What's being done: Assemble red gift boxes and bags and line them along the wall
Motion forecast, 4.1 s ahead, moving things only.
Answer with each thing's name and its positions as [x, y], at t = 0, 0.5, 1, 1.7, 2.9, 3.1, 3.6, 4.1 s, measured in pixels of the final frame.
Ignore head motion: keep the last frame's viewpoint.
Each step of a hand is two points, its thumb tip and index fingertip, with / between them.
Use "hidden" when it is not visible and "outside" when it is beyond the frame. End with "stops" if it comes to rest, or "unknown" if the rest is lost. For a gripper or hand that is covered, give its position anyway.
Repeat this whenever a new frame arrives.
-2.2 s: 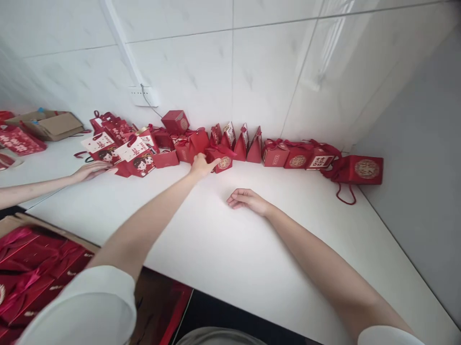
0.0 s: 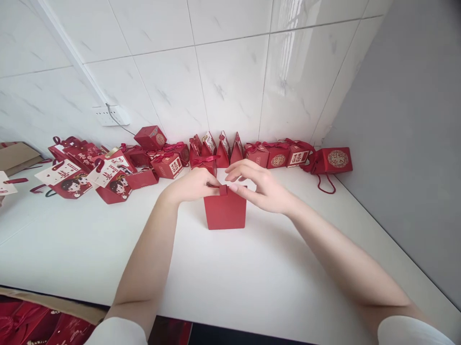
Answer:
red gable gift box with window: [225, 209] [245, 213] [247, 216] [236, 211] [238, 211] [237, 211] [241, 211] [243, 208]
left hand: [221, 192]/[208, 198] [251, 201]/[232, 203] [251, 208]/[224, 198] [234, 191]/[232, 193] [239, 207]/[226, 205] [239, 205]/[225, 204] [244, 202]/[236, 202] [236, 187]/[238, 189]
right hand: [235, 187]/[231, 188] [264, 195]/[245, 196] [263, 208]/[243, 177] [255, 187]/[239, 177] [260, 198]/[253, 197] [259, 192]/[251, 193] [244, 178]/[243, 171] [250, 188]/[249, 193]

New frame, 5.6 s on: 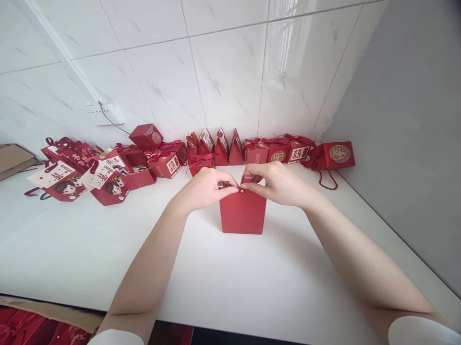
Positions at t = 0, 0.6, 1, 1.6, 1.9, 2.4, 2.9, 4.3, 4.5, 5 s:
left hand: [237, 189]/[240, 192] [235, 187]/[238, 192] [237, 189]/[239, 193] [237, 187]/[235, 195] [234, 184]/[232, 194] [235, 186]/[236, 191] [235, 186]/[235, 192] [236, 186]/[232, 195] [235, 186]/[229, 196] [232, 187]/[236, 186]
right hand: [248, 186]/[247, 189] [249, 187]/[247, 192] [251, 188]/[254, 197] [250, 186]/[260, 198] [248, 185]/[253, 193] [252, 184]/[250, 193] [251, 185]/[252, 192] [248, 186]/[248, 194] [248, 187]/[249, 194] [247, 182]/[248, 190]

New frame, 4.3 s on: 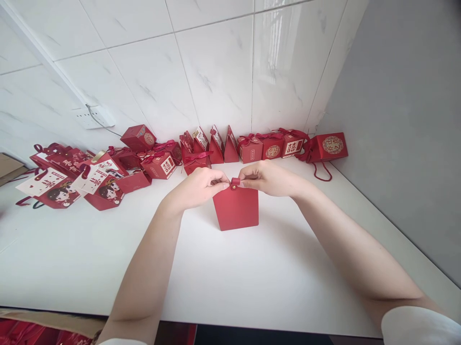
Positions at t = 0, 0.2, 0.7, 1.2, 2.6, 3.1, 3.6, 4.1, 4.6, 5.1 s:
red gable gift box with window: [236, 207] [237, 207] [236, 206] [239, 206] [232, 171] [233, 172] [232, 174] [230, 177] [230, 178] [228, 186]
left hand: [229, 184]/[226, 192] [228, 184]/[223, 194] [226, 185]/[230, 184] [237, 190]/[237, 191] [223, 179]/[227, 177] [219, 181]/[224, 174] [219, 180]/[225, 184] [217, 178]/[222, 173] [218, 178]/[222, 177] [225, 165]/[222, 163]
right hand: [241, 183]/[242, 191] [241, 184]/[243, 191] [240, 179]/[242, 187] [234, 175]/[242, 185] unknown

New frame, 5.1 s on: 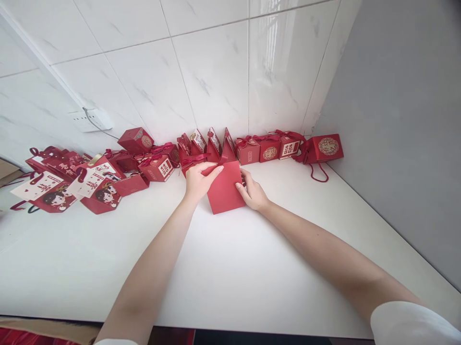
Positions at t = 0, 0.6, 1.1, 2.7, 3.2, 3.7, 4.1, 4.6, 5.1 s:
red gable gift box with window: [225, 188] [226, 188] [222, 190] [241, 180] [240, 188] [250, 169] [250, 164] [251, 174] [247, 171]
left hand: [223, 168]/[220, 165] [219, 164]/[219, 167] [217, 162]/[216, 170] [229, 190]/[232, 185] [236, 192]/[232, 176] [249, 185]/[240, 171] [235, 180]/[228, 170] [237, 178]/[243, 176] [234, 175]/[242, 174]
right hand: [237, 184]/[236, 170] [237, 184]/[236, 170] [233, 185]/[232, 172] [262, 179]/[255, 174] [244, 199]/[246, 177] unknown

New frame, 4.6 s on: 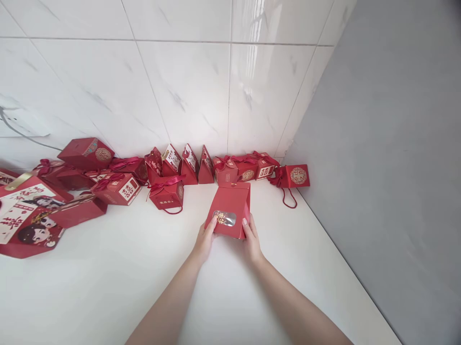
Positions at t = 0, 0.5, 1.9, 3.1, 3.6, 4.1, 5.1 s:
red gable gift box with window: [230, 210] [225, 206] [217, 199] [221, 203] stops
left hand: [215, 216]/[221, 209] [212, 212]/[220, 206] [198, 210]/[199, 198] [203, 210]/[211, 204] [203, 210]/[211, 203] [203, 210]/[212, 203] [203, 215]/[218, 207]
right hand: [242, 217]/[240, 206] [232, 227]/[227, 210] [236, 215]/[237, 219] [237, 214]/[232, 204] [236, 214]/[232, 204] [237, 213]/[233, 204] [244, 208]/[230, 206]

